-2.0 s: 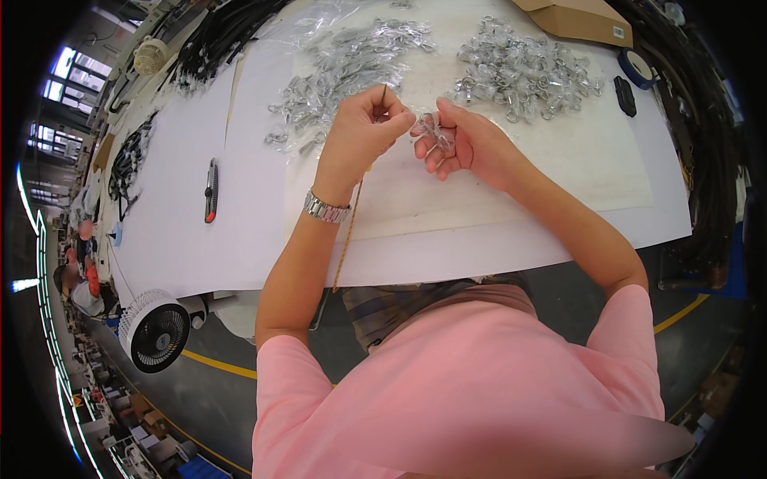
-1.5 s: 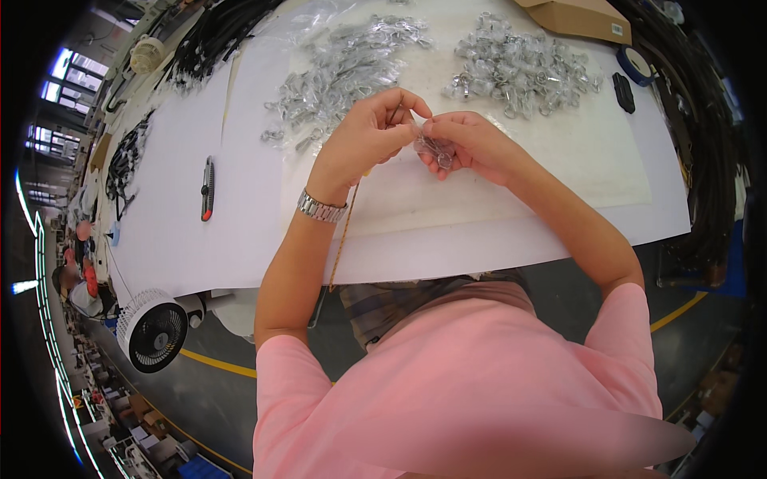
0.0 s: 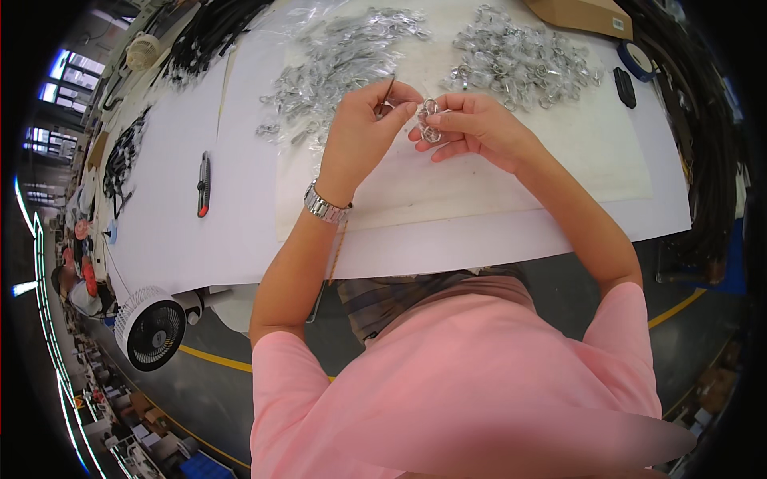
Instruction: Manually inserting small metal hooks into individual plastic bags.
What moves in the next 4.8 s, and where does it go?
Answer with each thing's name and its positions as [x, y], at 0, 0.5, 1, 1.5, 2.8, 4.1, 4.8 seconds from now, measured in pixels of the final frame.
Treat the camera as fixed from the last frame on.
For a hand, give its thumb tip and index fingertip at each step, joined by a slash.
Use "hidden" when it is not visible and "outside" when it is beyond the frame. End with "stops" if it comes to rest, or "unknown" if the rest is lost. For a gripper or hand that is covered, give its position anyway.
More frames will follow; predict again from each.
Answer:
yellow-handled awl with cord: [380, 110] [392, 117] [389, 113] [410, 124] [386, 107] [380, 115] [363, 102]
metal snap hook: [429, 122] [428, 102] [430, 95] [448, 103] [416, 90] [422, 95] [441, 94]
small clear plastic bag: [428, 117] [446, 108] [449, 96] [448, 79] [449, 87] [436, 89] [445, 84]
left hand: [420, 105]/[418, 105] [431, 103]/[432, 107] [429, 97]/[431, 101] [448, 111]/[456, 120] [415, 85]/[426, 95] [418, 91]/[413, 93] [400, 78]/[409, 90]
right hand: [431, 115]/[422, 120] [448, 83]/[443, 92] [447, 76]/[451, 85] [459, 66]/[465, 75] [469, 70]/[444, 76] [457, 78]/[431, 78] [452, 75]/[427, 86]

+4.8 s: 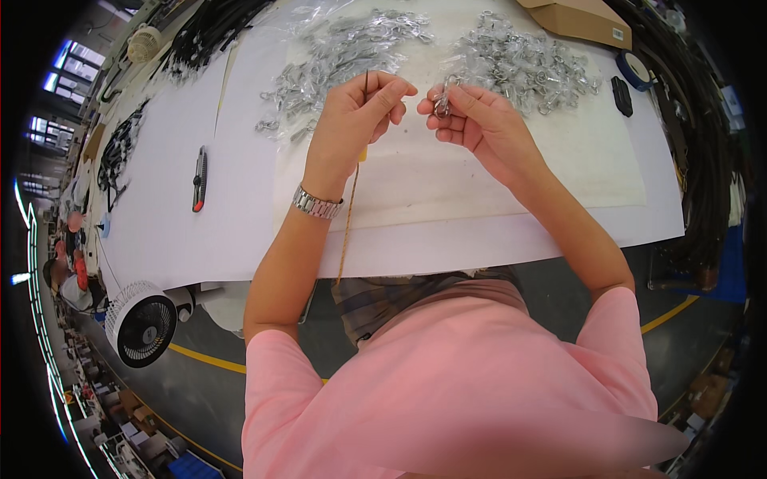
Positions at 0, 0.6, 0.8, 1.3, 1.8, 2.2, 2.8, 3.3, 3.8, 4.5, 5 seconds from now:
yellow-handled awl with cord: [366, 105] [387, 117] [366, 107] [383, 128] [386, 128] [374, 100] [330, 83] [352, 101] [375, 106] [378, 110] [400, 116]
metal snap hook: [443, 101] [429, 124] [421, 117] [426, 120] [427, 111] [486, 69] hidden hidden hidden hidden hidden
small clear plastic bag: [448, 91] [411, 110] [410, 104] [422, 119] [424, 110] [485, 66] hidden hidden hidden hidden hidden
metal snap hook: hidden hidden hidden hidden hidden hidden [392, 77] [399, 99] [418, 106] [440, 124] [432, 108]
small clear plastic bag: hidden hidden hidden hidden hidden hidden [394, 72] [410, 97] [428, 100] [438, 118] [422, 94]
left hand: [404, 83]/[412, 96] [420, 105]/[423, 107] [403, 95]/[414, 95] [424, 122]/[443, 106] [425, 120]/[442, 113] [388, 88]/[400, 85] [343, 64]/[362, 66] [374, 79]/[387, 90] [405, 91]/[404, 107] [406, 95]/[403, 98] [434, 110]/[440, 120]
right hand: [456, 82]/[430, 92] [425, 127]/[419, 132] [428, 124]/[431, 128] [435, 116]/[430, 138] [437, 116]/[437, 135] [487, 73]/[459, 71] [406, 60]/[403, 59] [419, 65]/[411, 73] [421, 107]/[420, 111] [430, 103]/[421, 119] [440, 77]/[409, 91]

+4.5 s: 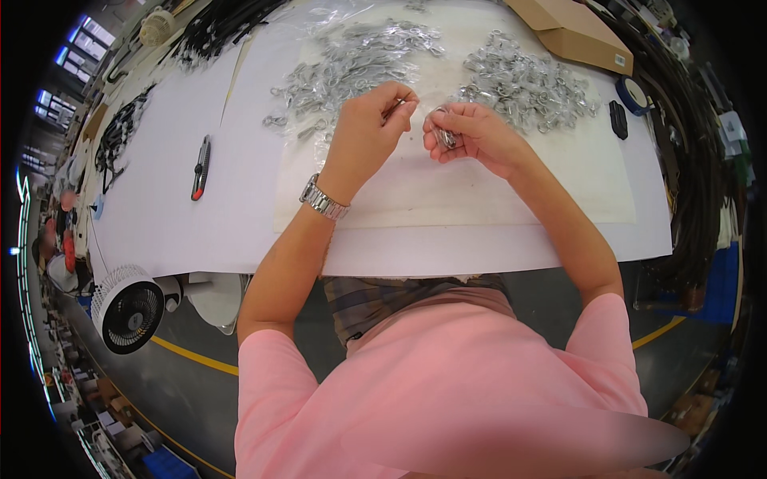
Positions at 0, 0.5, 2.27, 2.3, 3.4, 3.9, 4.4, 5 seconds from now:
yellow-handled awl with cord: [387, 115] [408, 123] [401, 127] [401, 127] [389, 118] [404, 124] [400, 129] [337, 95]
metal snap hook: [445, 134] [439, 118] [439, 127] [438, 127] [431, 130] [431, 123] [435, 115] hidden
small clear plastic bag: [443, 128] [431, 104] [443, 115] [442, 114] [411, 109] [427, 122] [431, 111] hidden
left hand: [416, 104]/[412, 107] [441, 120]/[446, 130] [433, 110]/[443, 103] [433, 111]/[444, 105] [423, 109]/[425, 115] [418, 118]/[441, 108] [421, 115]/[437, 107] [339, 70]/[355, 69]
right hand: [438, 113]/[427, 128] [450, 89]/[418, 100] [450, 104]/[423, 112] [449, 104]/[424, 113] [427, 136]/[428, 146] [441, 122]/[440, 140] [436, 122]/[430, 133] [397, 95]/[398, 81]

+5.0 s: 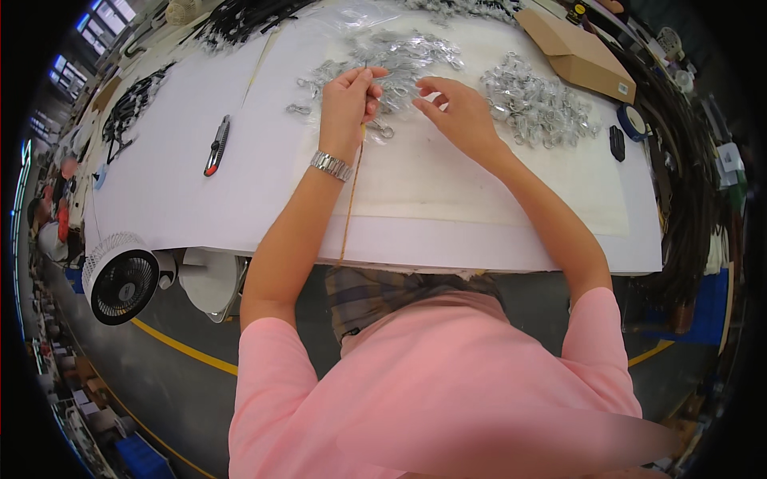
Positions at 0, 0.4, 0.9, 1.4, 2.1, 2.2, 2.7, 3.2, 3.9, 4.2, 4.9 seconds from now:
yellow-handled awl with cord: [366, 91] [370, 89] [397, 97] [401, 106] [409, 114] [410, 114] [415, 115] [424, 122] [431, 126] [433, 134] [414, 117]
metal snap hook: hidden [421, 91] [435, 116] [439, 125] [444, 128] [445, 129] [449, 129] [454, 144] [458, 122] [462, 127] [443, 116]
small clear plastic bag: hidden [418, 92] [436, 115] [446, 131] [448, 135] [449, 136] [457, 149] [460, 159] [463, 115] stops
left hand: [372, 68]/[386, 70] [377, 69]/[391, 70] [423, 96]/[416, 109] [432, 107]/[419, 117] [435, 109]/[422, 131] [436, 110]/[421, 131] [438, 114]/[427, 119] [444, 125]/[430, 129] [464, 122]/[467, 123] [460, 134]/[463, 141] [445, 111]/[450, 114]
right hand: [421, 100]/[422, 87] [423, 92]/[431, 97] [438, 101]/[427, 123] [443, 142]/[438, 145] [443, 143]/[447, 150] [442, 147]/[445, 153] [452, 127]/[440, 142] [449, 134]/[441, 149] [470, 100]/[449, 112] [487, 95]/[463, 99] [490, 97]/[467, 104]

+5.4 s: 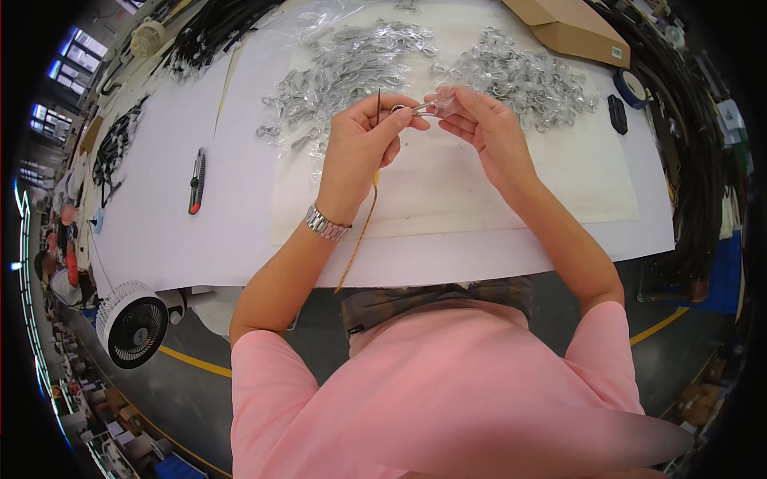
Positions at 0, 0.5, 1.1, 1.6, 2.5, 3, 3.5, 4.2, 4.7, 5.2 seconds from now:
yellow-handled awl with cord: [378, 123] [374, 123] [395, 135] [393, 128] [385, 120] [392, 109] [393, 130] [388, 112] [391, 110] [389, 105]
metal snap hook: [412, 111] [409, 111] [431, 118] [432, 118] [434, 139] [429, 119] [424, 120] hidden hidden hidden
small clear plastic bag: [443, 103] [441, 104] [439, 112] [432, 110] [405, 117] [413, 110] [421, 116] hidden hidden hidden
left hand: [409, 109]/[417, 105] [407, 109]/[414, 105] [428, 124]/[427, 112] [428, 113]/[435, 107] [420, 121]/[426, 118] [401, 104]/[422, 95] [417, 121]/[429, 109] [397, 101]/[413, 109] stops
right hand: [466, 86]/[442, 91] [466, 86]/[439, 93] [461, 99]/[433, 103] [445, 103]/[422, 114] [434, 123]/[418, 144] [437, 118]/[427, 134] [429, 129]/[420, 137] [437, 88]/[432, 77] [507, 73]/[508, 69] [490, 72]/[493, 71]

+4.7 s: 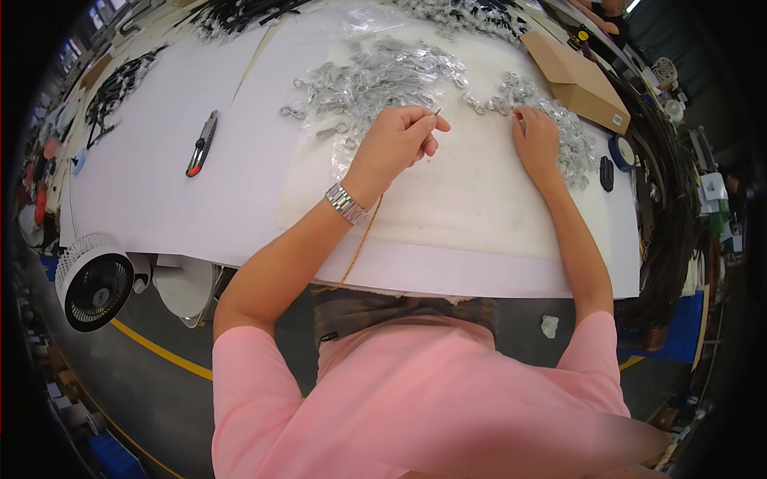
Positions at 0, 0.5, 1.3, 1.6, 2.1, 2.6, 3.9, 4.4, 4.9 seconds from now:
yellow-handled awl with cord: [419, 127] [420, 122] [397, 115] [386, 111] [384, 108] [413, 106] [434, 145] [425, 141] [419, 129]
metal snap hook: hidden hidden hidden hidden [441, 83] [444, 139] [465, 145] [459, 141] [450, 135]
small clear plastic bag: hidden hidden hidden hidden [438, 82] [445, 142] [503, 127] [461, 136] [474, 131]
left hand: [437, 117]/[447, 130] [434, 117]/[444, 129] [412, 103]/[425, 112] [401, 94]/[415, 101] [400, 94]/[409, 102] [438, 115]/[432, 118] [463, 144]/[466, 154] [459, 147]/[455, 150] [452, 130]/[454, 134]
right hand: [517, 117]/[518, 114] [502, 113]/[505, 113] [420, 92]/[424, 82] [424, 108]/[423, 96] [441, 86]/[441, 93] [457, 124]/[449, 136] [505, 106]/[494, 117] [482, 124]/[460, 126] [495, 119]/[473, 123]

